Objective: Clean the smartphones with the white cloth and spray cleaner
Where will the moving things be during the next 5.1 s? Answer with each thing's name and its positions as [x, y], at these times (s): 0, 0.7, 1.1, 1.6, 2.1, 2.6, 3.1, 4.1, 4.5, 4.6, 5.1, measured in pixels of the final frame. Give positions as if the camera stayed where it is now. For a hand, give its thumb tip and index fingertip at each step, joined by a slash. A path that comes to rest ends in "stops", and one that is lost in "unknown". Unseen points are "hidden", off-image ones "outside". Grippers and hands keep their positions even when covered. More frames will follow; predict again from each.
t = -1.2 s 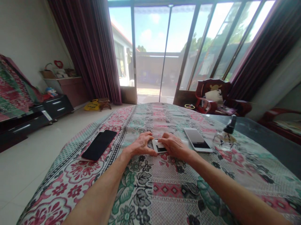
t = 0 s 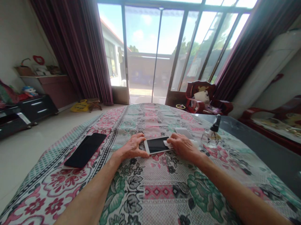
white cloth: [167, 143] [171, 148] [167, 140] [154, 151] [157, 139] [151, 151] [149, 141] [151, 151] [160, 148] [158, 147] [162, 142]
left hand: [148, 157]/[148, 142] [149, 155]/[149, 141] [150, 156]/[148, 140] [149, 156]/[148, 141] [145, 153]/[147, 141] [142, 148]/[148, 143] [142, 148]/[148, 142] [142, 148]/[147, 143] [150, 156]/[149, 140] [151, 157]/[149, 140] [146, 158]/[147, 142]
right hand: [173, 143]/[169, 145] [176, 147]/[173, 151] [172, 141]/[169, 142] [159, 152]/[156, 153] [160, 138]/[158, 140] [154, 149]/[151, 152] [152, 142]/[149, 143] [154, 151]/[152, 154] [163, 147]/[158, 149] [161, 147]/[156, 149] [165, 141]/[161, 143]

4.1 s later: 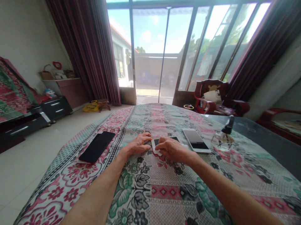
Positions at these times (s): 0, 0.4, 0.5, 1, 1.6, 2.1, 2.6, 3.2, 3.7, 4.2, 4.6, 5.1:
white smartphone: [165, 144] [165, 145] [165, 145] [163, 147] [163, 149] stops
white cloth: [158, 151] [166, 148] [165, 148] [169, 142] [161, 146] [159, 145] [158, 145] [165, 142] [151, 146] [166, 144] [170, 146] [163, 147]
left hand: [148, 148]/[154, 143] [156, 156]/[155, 140] [157, 157]/[156, 140] [153, 158]/[154, 142] [151, 158]/[154, 140] [151, 158]/[154, 140] [151, 158]/[154, 140] [151, 158]/[153, 142] [151, 159]/[153, 142] [153, 159]/[153, 143] stops
right hand: [161, 151]/[159, 154] [170, 147]/[165, 150] [168, 148]/[163, 149] [172, 142]/[168, 143] [166, 149]/[160, 146] [164, 148]/[161, 148] [163, 146]/[157, 148] [170, 143]/[162, 144] [155, 152]/[151, 150] [170, 146]/[166, 146] [176, 150]/[170, 145] [167, 150]/[162, 145]

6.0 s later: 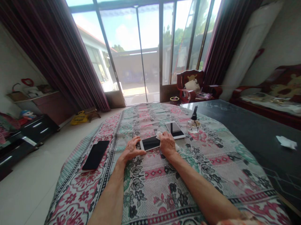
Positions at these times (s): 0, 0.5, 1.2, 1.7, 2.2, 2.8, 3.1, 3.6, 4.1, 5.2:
white cloth: [159, 135] [151, 141] [150, 142] [158, 135] [155, 136] [159, 133] [143, 144] [157, 131] [153, 139] [164, 130]
right hand: [163, 138]/[160, 138] [154, 144]/[152, 144] [154, 147]/[151, 144] [161, 139]/[158, 138] [158, 140]/[154, 140] [163, 136]/[160, 136] [147, 147]/[145, 145] [163, 133]/[159, 129] [158, 137]/[155, 138] [163, 131]/[161, 131]

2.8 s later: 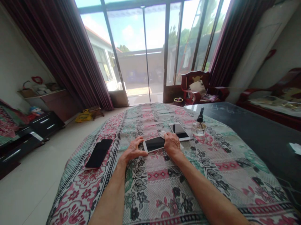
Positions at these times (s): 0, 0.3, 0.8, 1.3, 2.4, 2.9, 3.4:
white cloth: [163, 134] [146, 145] [161, 132] [157, 140] [168, 132] [161, 136] [157, 140]
right hand: [167, 138]/[164, 138] [150, 148]/[148, 145] [167, 134]/[163, 130] [162, 138]/[158, 139] [167, 132]/[165, 132] [162, 139]/[160, 140] [160, 145]/[154, 146]

